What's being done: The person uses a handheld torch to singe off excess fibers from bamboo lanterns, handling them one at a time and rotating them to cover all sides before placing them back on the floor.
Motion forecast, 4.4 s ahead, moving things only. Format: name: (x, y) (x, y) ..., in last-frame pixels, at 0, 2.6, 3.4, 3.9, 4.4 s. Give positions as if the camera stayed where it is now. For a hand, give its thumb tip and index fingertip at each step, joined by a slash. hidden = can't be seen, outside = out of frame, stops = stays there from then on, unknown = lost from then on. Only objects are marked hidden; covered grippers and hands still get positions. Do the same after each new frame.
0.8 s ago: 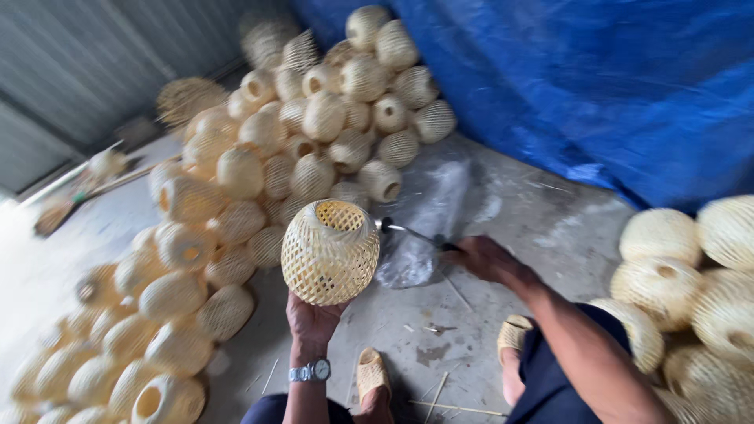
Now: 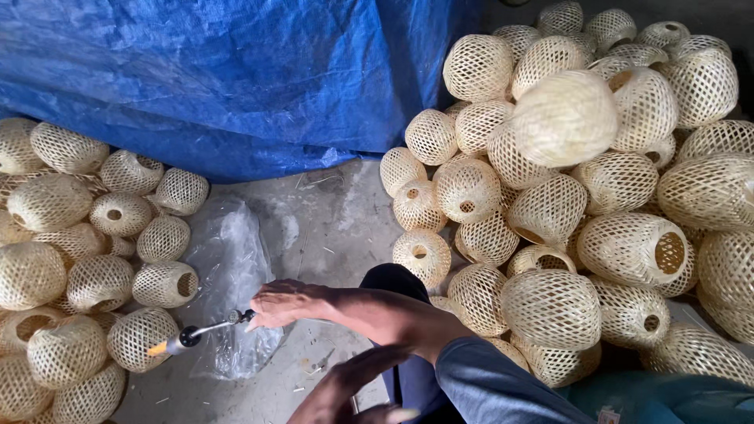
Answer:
handheld gas torch: (212, 327) hidden hidden (185, 317) (187, 348)
left hand: (398, 412)/(395, 348) outside outside outside outside

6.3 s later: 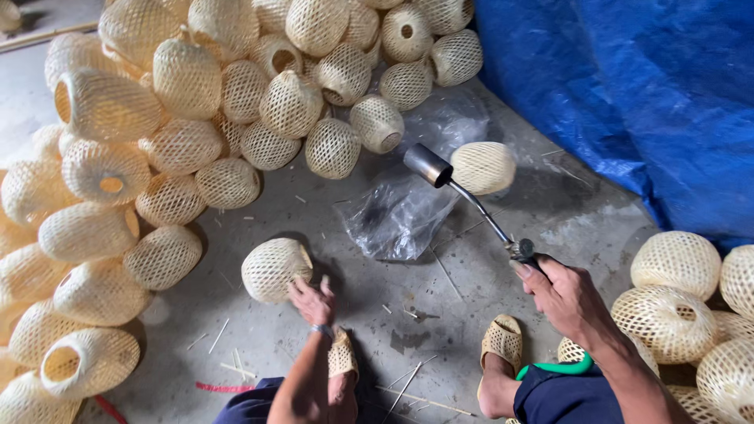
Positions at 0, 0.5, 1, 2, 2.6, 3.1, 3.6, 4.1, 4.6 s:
handheld gas torch: (481, 211) (453, 212) (440, 220) (404, 270) (422, 259) (419, 259) (424, 265) (438, 259) (446, 245)
woven bamboo lantern: (482, 168) (516, 189) (509, 229) (544, 228) (555, 208) (527, 205) stops
woven bamboo lantern: (277, 270) (300, 275) (300, 275) (288, 202) (271, 193) (275, 199) (281, 223) (274, 243) (270, 203)
left hand: (338, 269)/(311, 263) (293, 285)/(261, 279) (288, 282)/(263, 294) (240, 237)/(259, 228) (234, 234)/(239, 231) (235, 230)/(235, 238) (213, 245)/(222, 231) (191, 252)/(209, 232) (206, 236)/(228, 216)
right hand: (523, 268)/(525, 278) (493, 266)/(499, 264) (484, 268)/(489, 260) (459, 300)/(461, 293) (468, 295)/(484, 308) (471, 292)/(482, 307) (488, 295)/(499, 312) (508, 294)/(520, 314) (512, 289)/(520, 312)

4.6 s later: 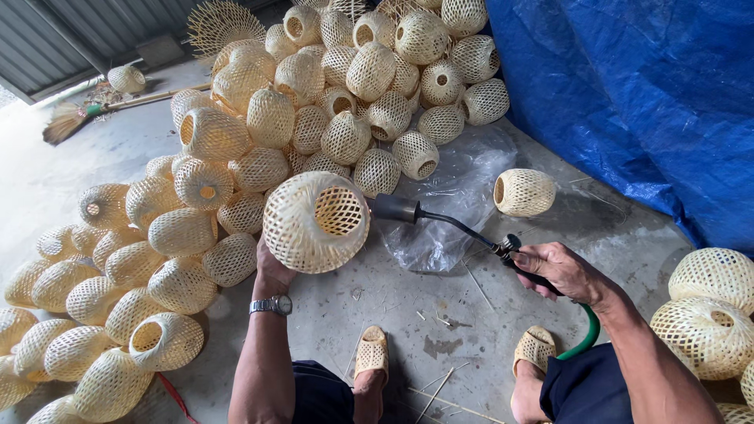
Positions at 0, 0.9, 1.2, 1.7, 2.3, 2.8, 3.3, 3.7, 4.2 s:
handheld gas torch: (459, 225) (446, 233) (440, 243) (447, 233) (452, 232) (450, 242) (454, 233) (454, 240) (475, 215)
woven bamboo lantern: (316, 221) (319, 207) (321, 212) (329, 231) (322, 235) (320, 215) (337, 255) (323, 210) (350, 239)
left hand: (273, 223)/(290, 210) (265, 222)/(292, 206) (270, 218)/(286, 211) (280, 216)/(285, 230) (264, 224)/(282, 207) (268, 221)/(278, 203) (290, 228)/(300, 227) (269, 218)/(290, 203) (297, 224)/(313, 214)
right hand: (514, 257)/(525, 282) (493, 264)/(504, 284) (487, 270)/(496, 285) (497, 262)/(503, 279) (498, 261)/(514, 283) (497, 269)/(510, 288) (504, 259)/(514, 280) (503, 266)/(518, 287) (506, 253)/(512, 267)

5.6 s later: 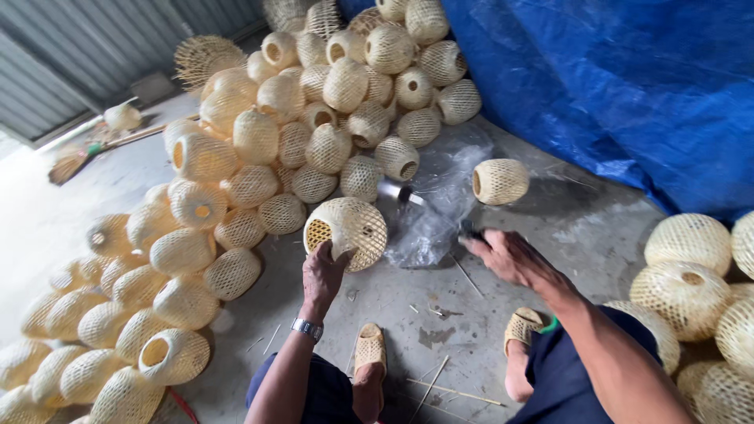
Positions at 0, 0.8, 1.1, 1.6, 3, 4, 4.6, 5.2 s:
handheld gas torch: (434, 211) (406, 241) (395, 255) (402, 246) (423, 240) (430, 231) (415, 239) (411, 246)
woven bamboo lantern: (345, 234) (331, 231) (320, 230) (304, 227) (308, 252) (328, 256) (319, 239) (312, 230)
left hand: (355, 254)/(336, 256) (303, 251)/(313, 252) (292, 255)/(302, 252) (279, 259)/(298, 250) (253, 246)/(264, 235) (335, 276)/(330, 264) (305, 247)/(306, 250) (268, 254)/(289, 247)
right hand: (465, 243)/(467, 242) (447, 268)/(456, 267) (438, 277)/(446, 271) (446, 274)/(449, 268) (475, 259)/(487, 276) (471, 253)/(488, 271) (451, 263)/(459, 270) (452, 269)/(455, 269)

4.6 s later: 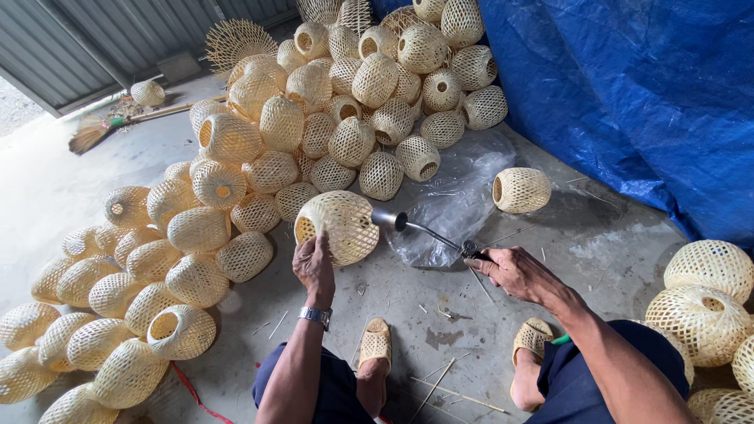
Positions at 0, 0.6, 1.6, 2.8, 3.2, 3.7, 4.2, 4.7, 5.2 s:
handheld gas torch: (436, 237) (431, 243) (437, 238) (455, 233) (448, 242) (460, 230) (443, 241) (453, 232) (455, 210)
woven bamboo lantern: (337, 228) (330, 219) (324, 228) (328, 238) (337, 253) (335, 235) (328, 216) (352, 231) (364, 243)
left hand: (322, 234)/(323, 238) (285, 238)/(305, 234) (279, 230)/(293, 220) (279, 233)/(291, 221) (292, 234)/(302, 237) (297, 237)/(311, 228) (301, 235)/(314, 237) (347, 257)/(340, 247) (365, 270)/(360, 258)
right hand: (471, 263)/(477, 272) (472, 269)/(473, 270) (487, 264)/(501, 278) (497, 257)/(505, 275) (494, 266)/(496, 277) (504, 257)/(509, 273) (484, 267)/(489, 276) (486, 259)/(494, 271) (484, 253)/(490, 254)

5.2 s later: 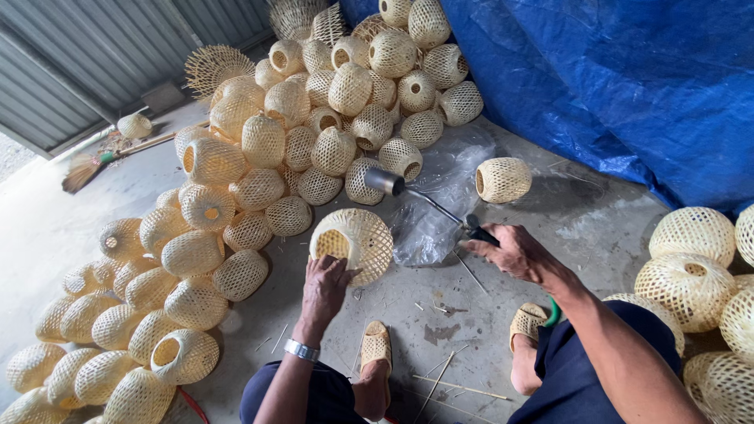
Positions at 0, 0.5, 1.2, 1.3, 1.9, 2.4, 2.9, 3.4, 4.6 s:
handheld gas torch: (436, 206) (427, 200) (435, 198) (435, 197) (441, 193) (467, 207) (444, 226) (456, 236) (436, 211)
woven bamboo lantern: (351, 247) (427, 270) (424, 269) (423, 271) (428, 265) (351, 231) (337, 239) (333, 235) outside
left hand: (355, 274)/(349, 263) (456, 304)/(453, 285) (375, 287)/(394, 269) (375, 288)/(392, 269) (381, 279)/(409, 267) (314, 264)/(330, 249) (302, 260)/(306, 253) (282, 251)/(308, 243) outside
right hand: (467, 245)/(474, 245) (450, 248)/(466, 237) (459, 249)/(472, 238) (457, 249)/(473, 238) (459, 243)/(484, 244) (501, 243)/(505, 248) (482, 256)/(487, 259) (495, 263)/(514, 273) (454, 246)/(471, 250)

